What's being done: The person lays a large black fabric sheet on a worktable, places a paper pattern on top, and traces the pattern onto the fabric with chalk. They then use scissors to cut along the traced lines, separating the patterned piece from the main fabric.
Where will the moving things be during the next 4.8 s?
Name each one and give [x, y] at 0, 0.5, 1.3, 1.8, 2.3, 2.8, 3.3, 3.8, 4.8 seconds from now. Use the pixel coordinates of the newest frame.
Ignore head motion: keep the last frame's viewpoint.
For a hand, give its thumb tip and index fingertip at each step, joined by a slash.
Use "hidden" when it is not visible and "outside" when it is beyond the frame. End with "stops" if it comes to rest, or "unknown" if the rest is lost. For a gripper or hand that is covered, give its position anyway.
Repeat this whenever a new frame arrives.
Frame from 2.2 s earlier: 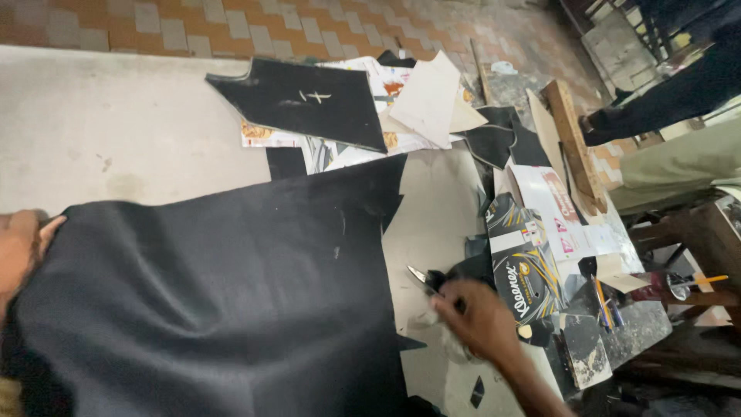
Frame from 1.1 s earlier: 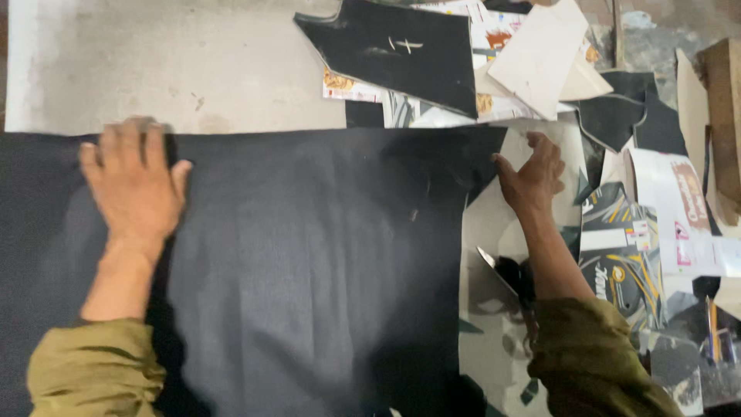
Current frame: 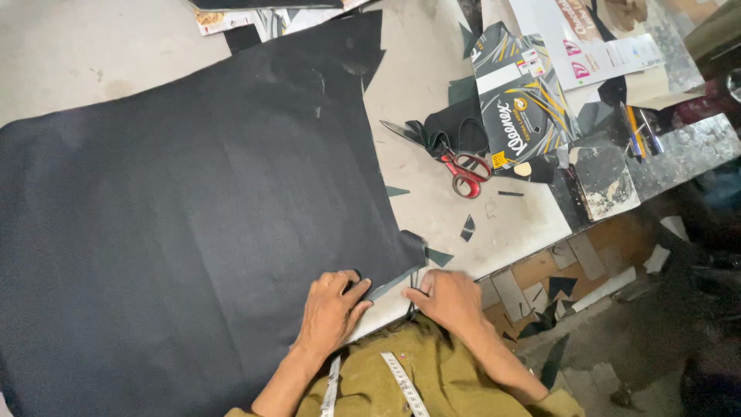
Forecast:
large black fabric sheet: [191, 226] [176, 242] [181, 255] [186, 247] [202, 233] [230, 240] [227, 232] [233, 220] [223, 221]
thin dark fabric strip: [415, 284] [444, 216] stops
left hand: [367, 305]/[367, 282] [359, 305]/[361, 290] [358, 304]/[353, 285] [274, 366]/[279, 340] [269, 362]/[278, 327] [178, 240]/[170, 226] [62, 141]/[41, 130] [32, 139]/[32, 145] [39, 137]/[39, 136]
right hand: [409, 293]/[429, 294] [486, 215]/[493, 197] [402, 267]/[393, 263] [400, 284]/[393, 275] [397, 284]/[389, 279] [376, 317]/[362, 304] [345, 372]/[335, 353] [338, 374]/[332, 355] [340, 367]/[331, 350]

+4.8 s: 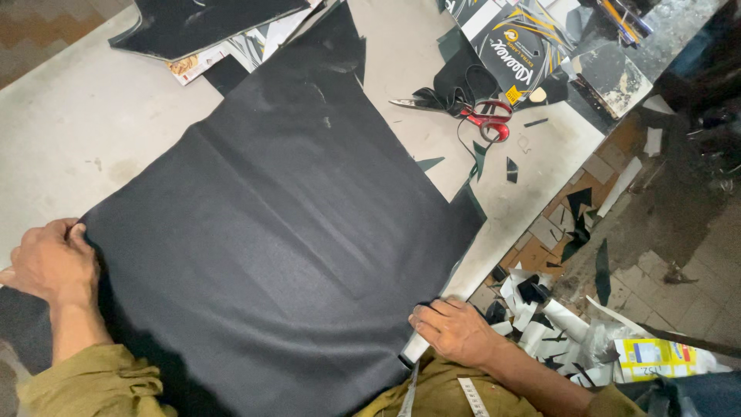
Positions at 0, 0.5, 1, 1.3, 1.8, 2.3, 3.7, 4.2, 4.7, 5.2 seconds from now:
large black fabric sheet: [261, 249] [237, 244] [321, 96] stops
Kleenex-printed cardboard piece: [512, 41] [512, 41] [512, 41] [512, 41] [512, 41] [512, 41] outside outside stops
left hand: [73, 238]/[72, 237] [332, 217]/[309, 179] [328, 217]/[309, 173] [321, 240]/[301, 195] [346, 263]/[313, 174] [324, 230]/[305, 181] [284, 219]/[280, 197] [281, 239]/[280, 216] [296, 232]/[289, 199] [307, 217]/[299, 191]
right hand: [427, 330]/[413, 318] [394, 335]/[399, 321] [531, 77]/[540, 57] [522, 52]/[525, 43] outside outside outside outside outside [539, 2]/outside

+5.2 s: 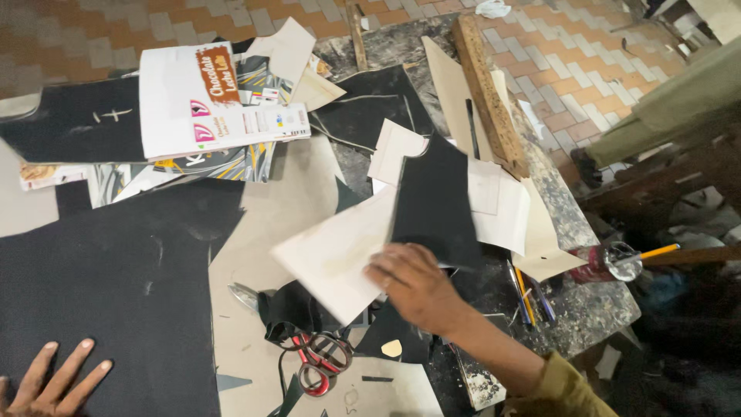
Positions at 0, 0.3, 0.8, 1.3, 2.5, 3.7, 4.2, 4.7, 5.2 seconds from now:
pale paper pattern with glue stain: [342, 253] [328, 271] [328, 271] [328, 271] [242, 278] [189, 399] [163, 410] [179, 398] [177, 393]
pale paper pattern with red edge: [399, 153] [469, 194] [486, 168] [510, 203] [485, 358] outside outside outside outside
black cut panel with curved notch: [434, 203] [419, 234] stops
left hand: [104, 389]/[113, 354] outside/[112, 357] outside/[111, 359] [86, 404]/[96, 341] [202, 313]/[197, 304] outside outside outside outside
right hand: [385, 285]/[370, 269] [467, 197]/[489, 175] [508, 191]/[509, 188] [540, 275]/[545, 269] [495, 389]/[498, 372] outside outside outside outside/[271, 403]

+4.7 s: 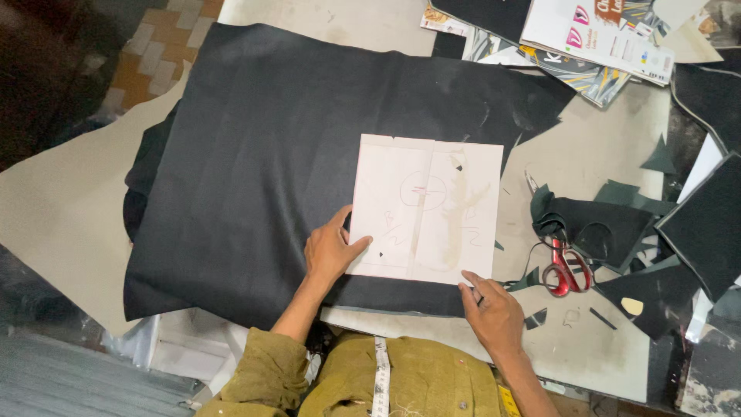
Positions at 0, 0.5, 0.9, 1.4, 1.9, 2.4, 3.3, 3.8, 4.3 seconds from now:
pale paper pattern with glue stain: [461, 213] [457, 209] [457, 209] [457, 209] [457, 209] [457, 209] [455, 214] [420, 235] [417, 234]
pale paper pattern with red edge: [390, 206] [394, 196] [396, 199] [387, 201] [387, 201] [387, 201] [355, 196] [309, 170] [309, 170]
left hand: [369, 241]/[353, 207] [377, 232]/[367, 193] [403, 246]/[407, 193] [401, 247]/[405, 193] [281, 339]/[256, 238] [284, 381]/[276, 297] [362, 263]/[367, 224] [382, 271]/[393, 227] [381, 279]/[394, 229]
right hand: [463, 287]/[465, 273] [499, 280]/[505, 266] [482, 286]/[489, 269] [482, 286]/[489, 268] [480, 288]/[487, 271] [481, 290]/[488, 273] [458, 283]/[496, 267] [447, 298]/[458, 289] [439, 298]/[455, 289]

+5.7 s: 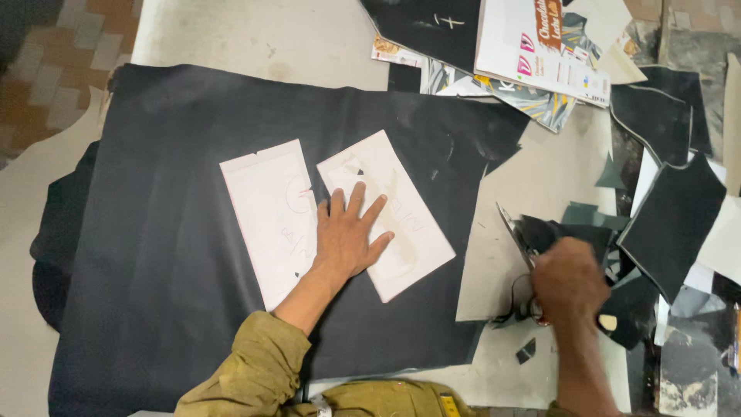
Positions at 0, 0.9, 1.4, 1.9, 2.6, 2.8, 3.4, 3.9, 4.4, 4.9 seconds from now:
red-handled scissors: [530, 266] [524, 284] stops
pale paper pattern with glue stain: [387, 215] [374, 310] [353, 352] [363, 338] [363, 333] [362, 333] [358, 329] stops
pale paper pattern with red edge: [273, 222] [273, 222] [273, 222] [273, 222] [273, 222] [273, 222] [273, 222] [273, 222] [218, 199] [292, 234]
bunch of dark fabric scraps: [565, 236] [561, 261] stops
left hand: [387, 238]/[380, 196] [329, 315]/[325, 275] [288, 333]/[284, 303] [296, 341]/[290, 302] [296, 339]/[290, 300] [296, 340]/[290, 299] [379, 357]/[375, 312] [333, 330]/[307, 286] [203, 266]/[175, 254] [266, 326]/[261, 307]
right hand: [552, 257]/[557, 264] [415, 341]/[423, 306] [449, 347]/[454, 330] [435, 370]/[439, 357] [433, 371]/[437, 358] [433, 370]/[440, 356] [430, 370]/[437, 358] [438, 377]/[449, 357] [444, 373]/[451, 353] [404, 390]/[402, 375]

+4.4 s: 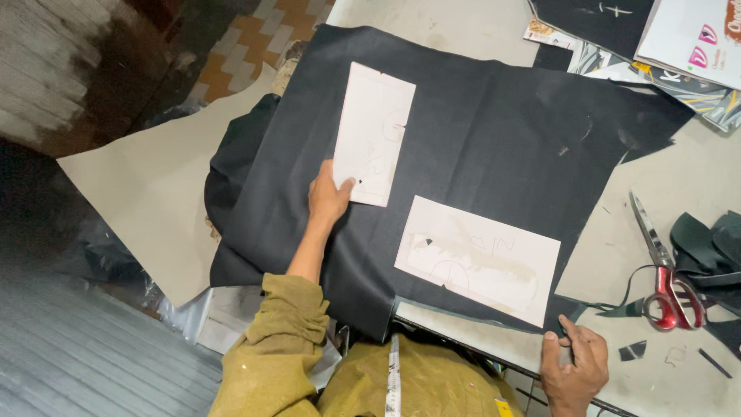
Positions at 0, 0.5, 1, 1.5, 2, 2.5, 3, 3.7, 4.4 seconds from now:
pale paper pattern with red edge: [373, 134] [432, 173] [566, 338] [479, 301] [474, 316] [466, 321] [470, 326] [474, 332] [474, 323]
left hand: [357, 177]/[339, 163] [404, 229]/[400, 216] [480, 347]/[492, 331] [465, 344]/[462, 313] [404, 301]/[408, 276] [403, 303]/[402, 275] [401, 312]/[398, 280] [405, 315]/[401, 284] [436, 294]/[432, 265]
right hand: [550, 335]/[563, 318] [513, 325]/[514, 312] [613, 356]/[616, 338] [539, 356]/[539, 341] [531, 347]/[558, 323] [529, 347]/[549, 326] [532, 347]/[550, 324] [534, 350]/[552, 330] [533, 344]/[554, 325]

